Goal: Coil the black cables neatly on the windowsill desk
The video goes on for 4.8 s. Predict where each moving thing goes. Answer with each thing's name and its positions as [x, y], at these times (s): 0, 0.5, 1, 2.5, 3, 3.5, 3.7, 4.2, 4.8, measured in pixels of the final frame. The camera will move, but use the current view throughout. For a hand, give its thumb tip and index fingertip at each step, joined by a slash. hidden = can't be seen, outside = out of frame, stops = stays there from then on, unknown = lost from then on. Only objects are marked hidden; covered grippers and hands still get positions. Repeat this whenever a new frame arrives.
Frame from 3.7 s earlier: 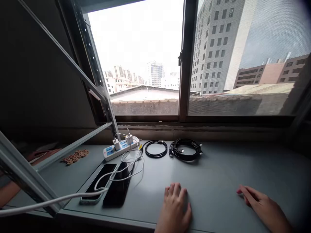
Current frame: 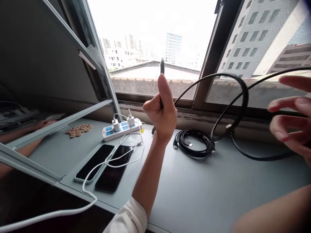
single black HDMI cable: [241, 107] hidden [310, 122] outside outside [301, 121] [286, 118] [249, 99] [247, 112]
left hand: [167, 82]/[166, 116] [243, 100]/[213, 137] [298, 152]/[244, 163] [230, 116]/[225, 132] unknown

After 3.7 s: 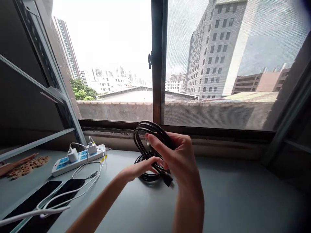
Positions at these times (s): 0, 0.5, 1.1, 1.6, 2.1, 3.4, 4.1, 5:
single black HDMI cable: [154, 149] [146, 134] [115, 151] [102, 150] [104, 147] [116, 146] [151, 158] [150, 162]
left hand: [160, 160]/[164, 169] [136, 132]/[138, 139] [123, 130]/[127, 138] [105, 128]/[112, 148] [111, 128]/[115, 145] [123, 124]/[125, 133] [144, 150]/[146, 146] [145, 152]/[143, 150]
right hand: [149, 136]/[147, 145] [161, 126]/[166, 120] [136, 129]/[140, 116] [143, 128]/[140, 119] [149, 128]/[141, 118] [129, 129]/[133, 124] [157, 144]/[158, 142] [158, 149]/[160, 146]

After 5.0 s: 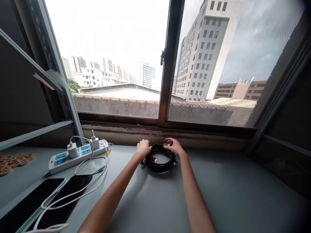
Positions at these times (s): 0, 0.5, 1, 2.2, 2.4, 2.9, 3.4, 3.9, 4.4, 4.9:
left hand: [152, 145]/[150, 144] [181, 166]/[179, 169] [155, 188]/[149, 194] [136, 166]/[130, 176] [137, 168]/[131, 177] [136, 167]/[131, 175] [138, 169]/[134, 177] [142, 172]/[139, 178] [142, 164]/[143, 173] [170, 175]/[165, 167]

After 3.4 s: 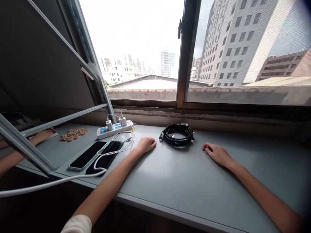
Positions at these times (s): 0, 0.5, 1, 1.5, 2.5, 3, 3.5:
single black HDMI cable: [177, 133] [177, 133] [177, 133] [177, 131] [157, 132] [145, 136] [148, 134]
bundle of coiled black cables: [177, 137] [177, 137] [177, 137] [177, 135] [157, 136] [145, 139] [147, 137]
left hand: [156, 141]/[153, 147] [160, 143]/[157, 148] [159, 135]/[160, 143] [185, 147]/[181, 141] [164, 141]/[160, 141] [158, 141]/[155, 140] [160, 138]/[156, 141]

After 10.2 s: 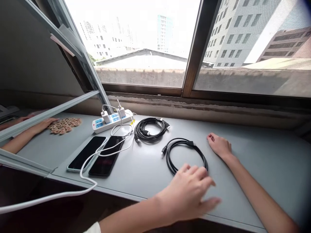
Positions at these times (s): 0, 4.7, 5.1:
single black HDMI cable: [186, 157] [173, 105] [174, 106]
left hand: [224, 214]/[216, 195] [185, 74]/[181, 87] [188, 78]/[189, 89]

